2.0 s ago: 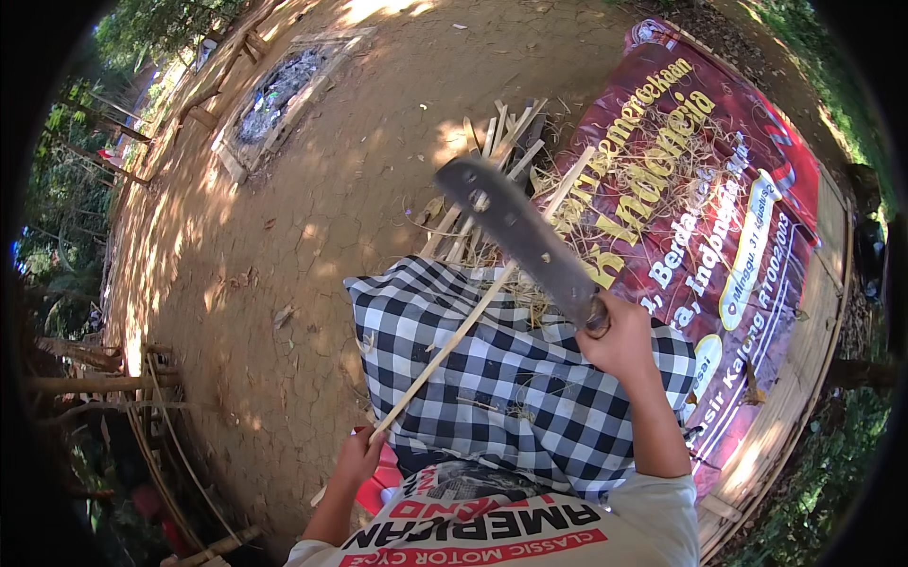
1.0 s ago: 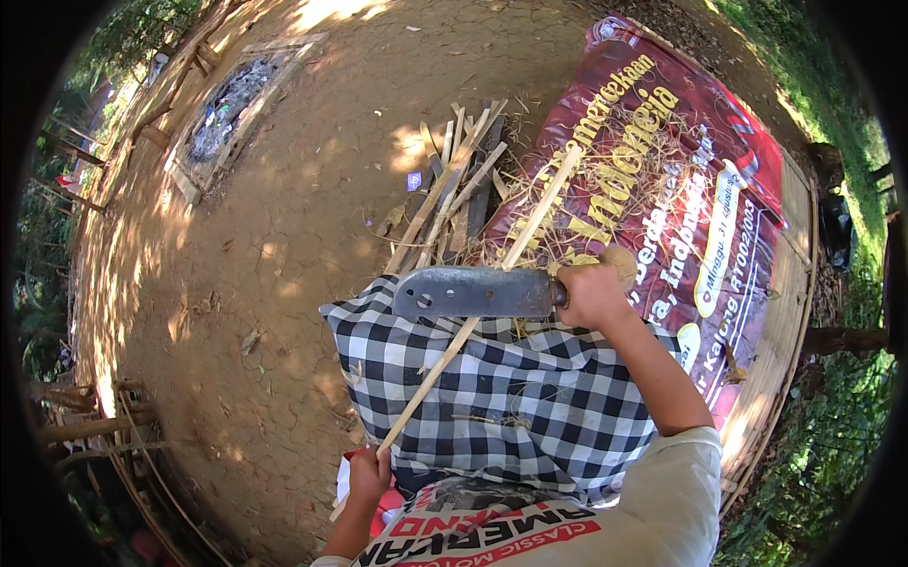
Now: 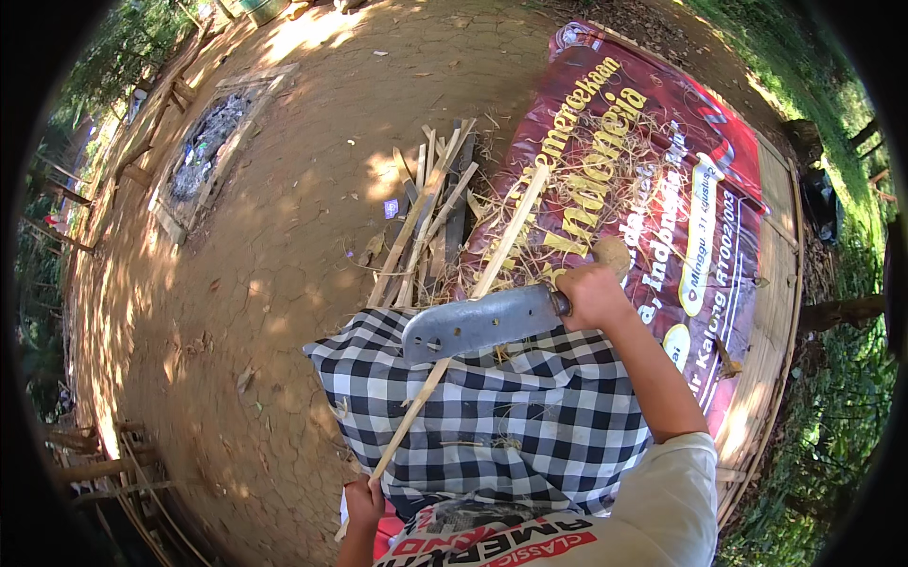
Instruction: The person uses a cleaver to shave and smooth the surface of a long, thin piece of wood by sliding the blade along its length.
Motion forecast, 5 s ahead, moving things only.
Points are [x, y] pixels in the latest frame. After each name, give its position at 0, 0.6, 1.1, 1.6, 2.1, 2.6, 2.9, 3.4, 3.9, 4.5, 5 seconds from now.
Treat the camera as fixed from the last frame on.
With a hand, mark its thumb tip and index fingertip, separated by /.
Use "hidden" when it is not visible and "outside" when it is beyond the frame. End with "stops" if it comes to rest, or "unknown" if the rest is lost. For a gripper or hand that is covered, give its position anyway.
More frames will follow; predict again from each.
cleaver with wooden handle: [508, 315] [542, 249] [524, 242] [519, 231] [541, 251] [582, 215] [576, 225] [494, 322] [557, 256] [528, 282] [528, 271]
long thin bamboo strip: [454, 340] [456, 326] [453, 332] [458, 328] [460, 346] [461, 353] [462, 361] [477, 365] [468, 374] [452, 376] [448, 374]
left hand: [378, 478]/[374, 489] [381, 474]/[378, 486] [377, 472]/[374, 482] [372, 468]/[370, 480] [371, 473]/[365, 480] [362, 482]/[356, 489] [357, 490]/[354, 493] [370, 489]/[360, 496] stops
right hand: [566, 310]/[570, 294] [603, 271]/[611, 260] [585, 262]/[589, 252] [577, 261]/[581, 248] [584, 284]/[598, 272] [610, 268]/[617, 266] [608, 285]/[620, 279] [566, 353]/[572, 342] [598, 290]/[607, 280] [579, 308]/[583, 298] [576, 305]/[582, 294]

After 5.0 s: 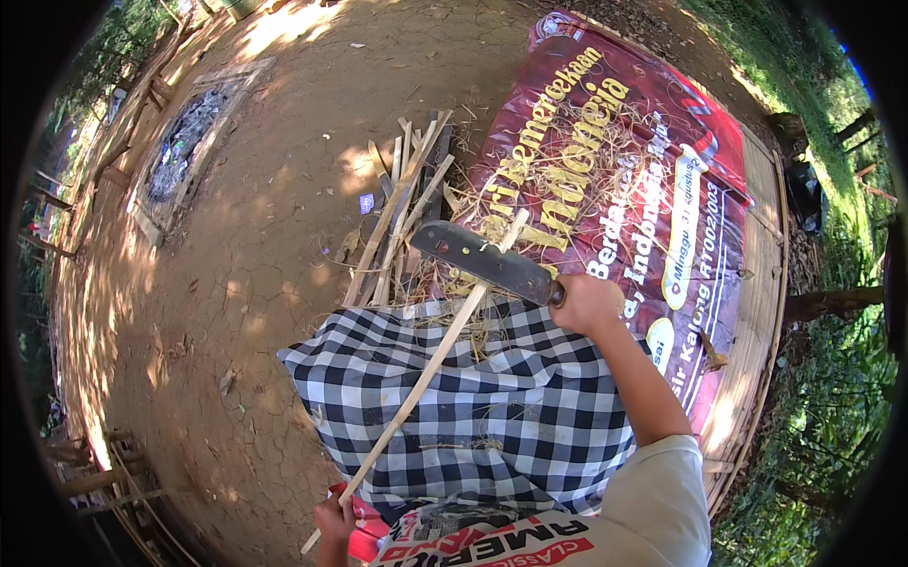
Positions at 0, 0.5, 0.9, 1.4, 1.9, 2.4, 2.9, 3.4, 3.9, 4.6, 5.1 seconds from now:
cleaver with wooden handle: [505, 269] [499, 258] [520, 234] [557, 218] [595, 209] [596, 205] [526, 233] [537, 212] [570, 205] [571, 219] [560, 229]
long thin bamboo strip: [427, 374] [429, 364] [431, 364] [434, 348] [400, 328] [399, 332] [420, 357] [434, 342] [463, 341] [473, 347] [463, 353]
left hand: [349, 498]/[347, 502] [351, 493]/[350, 496] [351, 490]/[347, 491] [350, 491]/[347, 498] [351, 484]/[353, 493] [350, 470]/[351, 491] [352, 470]/[345, 477] [358, 475]/[354, 483] [357, 473]/[352, 482] [349, 470]/[345, 476] [351, 467]/[345, 473]
right hand: [555, 303]/[561, 292] [541, 302]/[547, 293] [556, 277]/[565, 269] [580, 268]/[589, 263] [597, 264]/[603, 266] [593, 260]/[598, 265] [564, 293]/[564, 276] [549, 278]/[556, 280] [566, 292]/[572, 281] [567, 331]/[570, 313] [552, 339]/[553, 318]

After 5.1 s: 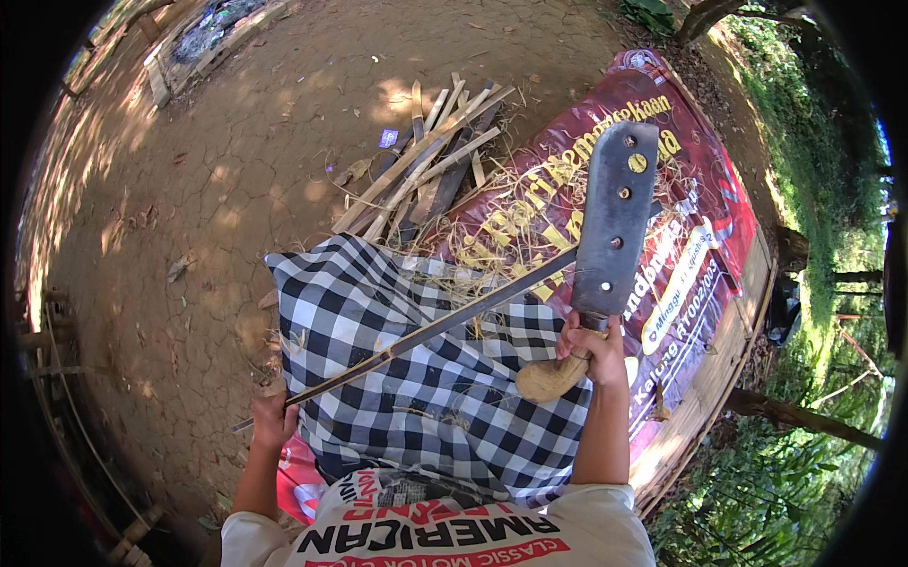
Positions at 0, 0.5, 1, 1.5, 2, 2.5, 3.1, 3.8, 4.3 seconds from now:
cleaver with wooden handle: [609, 248] [550, 265] [475, 283] [484, 283] [552, 265] [519, 275] [523, 255] [391, 355] [392, 345]
long thin bamboo strip: [448, 322] [439, 320] [437, 300] [448, 287] [437, 333] [431, 309] [444, 306] stops
left hand: [295, 404]/[286, 408] [297, 404]/[287, 410] [304, 398]/[294, 407] [300, 399]/[294, 406] [307, 411]/[292, 420] [306, 413]/[295, 423] stops
right hand: [563, 342]/[569, 323] [520, 352]/[526, 338] [475, 377]/[478, 364] [504, 384]/[510, 365] [533, 333]/[543, 332] [511, 347]/[523, 350] [512, 330]/[520, 331] [443, 398]/[445, 381] [441, 392]/[443, 380]

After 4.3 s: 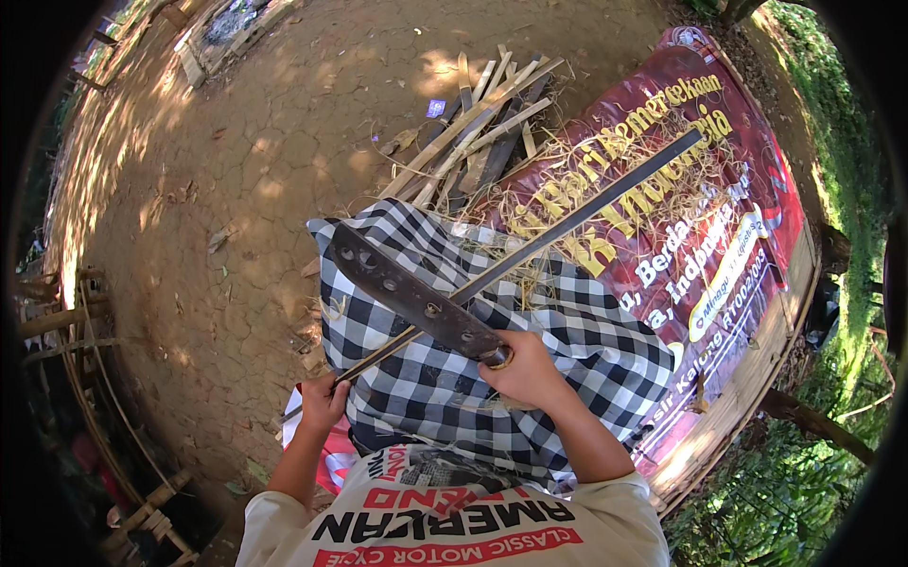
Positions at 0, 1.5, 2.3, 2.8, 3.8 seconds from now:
cleaver with wooden handle: [437, 312] [465, 284] [438, 298] [580, 208] [583, 204]
long thin bamboo strip: [497, 271] [479, 263] [476, 257] [485, 262] [485, 262]
right hand: [484, 363]/[488, 351] [491, 357]/[497, 347] [477, 368]/[480, 357] [564, 299]/[571, 293] [605, 272]/[617, 254]

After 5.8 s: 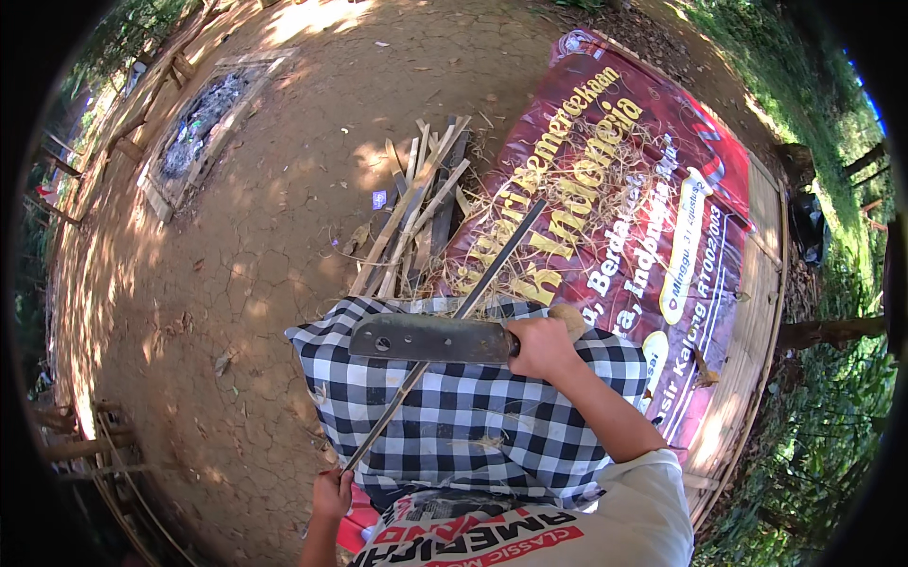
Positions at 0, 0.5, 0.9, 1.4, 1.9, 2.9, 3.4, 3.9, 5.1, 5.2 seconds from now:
cleaver with wooden handle: [457, 340] [525, 239] [546, 221] [596, 220] [472, 312] [496, 268] [512, 234] [578, 200] [568, 205] [535, 240]
long thin bamboo strip: [428, 359] [433, 353] [429, 352] [430, 336] [424, 348] [413, 359] [407, 360] [408, 342] [413, 343] [414, 351]
right hand: [511, 351]/[514, 338] [561, 281]/[567, 272] [569, 266]/[576, 261] [584, 268]/[590, 266] [526, 319]/[523, 303] [540, 289]/[542, 279] [554, 261]/[556, 252] [582, 248]/[588, 250] [562, 267]/[557, 263] [548, 309]/[539, 300]

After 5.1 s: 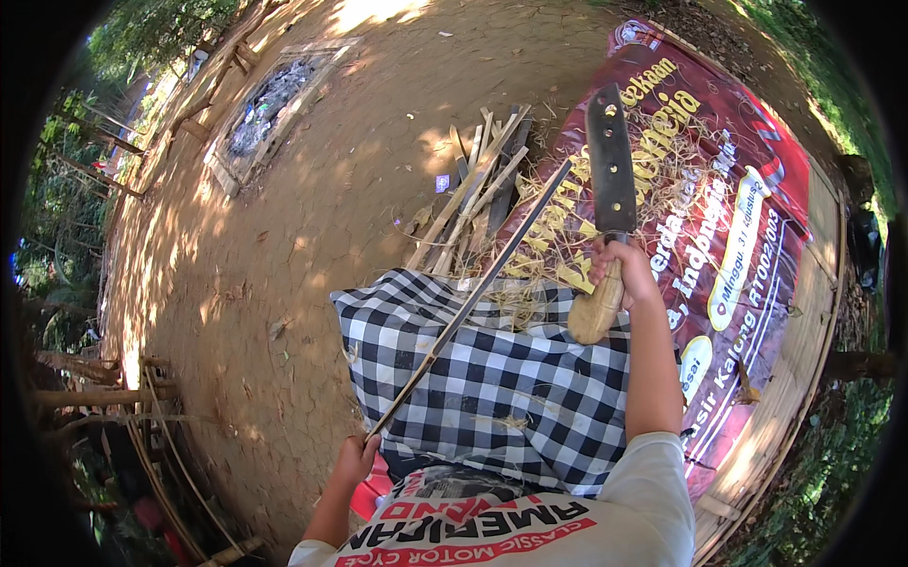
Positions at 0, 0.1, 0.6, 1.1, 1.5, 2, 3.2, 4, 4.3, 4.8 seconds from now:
cleaver with wooden handle: [611, 191] [574, 223] [556, 268] [517, 285] [544, 264] [554, 252] [528, 287] [526, 275] [514, 284] [460, 355]
long thin bamboo strip: [457, 320] [456, 327] [470, 332] [477, 332] [480, 340] [484, 341] [473, 328] [475, 328] [473, 329] [482, 328]
right hand: [602, 254]/[599, 250] [582, 293]/[575, 284] [571, 329]/[575, 316] [545, 342]/[553, 333] [557, 326]/[567, 318] [562, 327]/[569, 319] [546, 348]/[551, 338] [532, 350]/[538, 344] [525, 358]/[531, 351] [502, 400]/[506, 393]

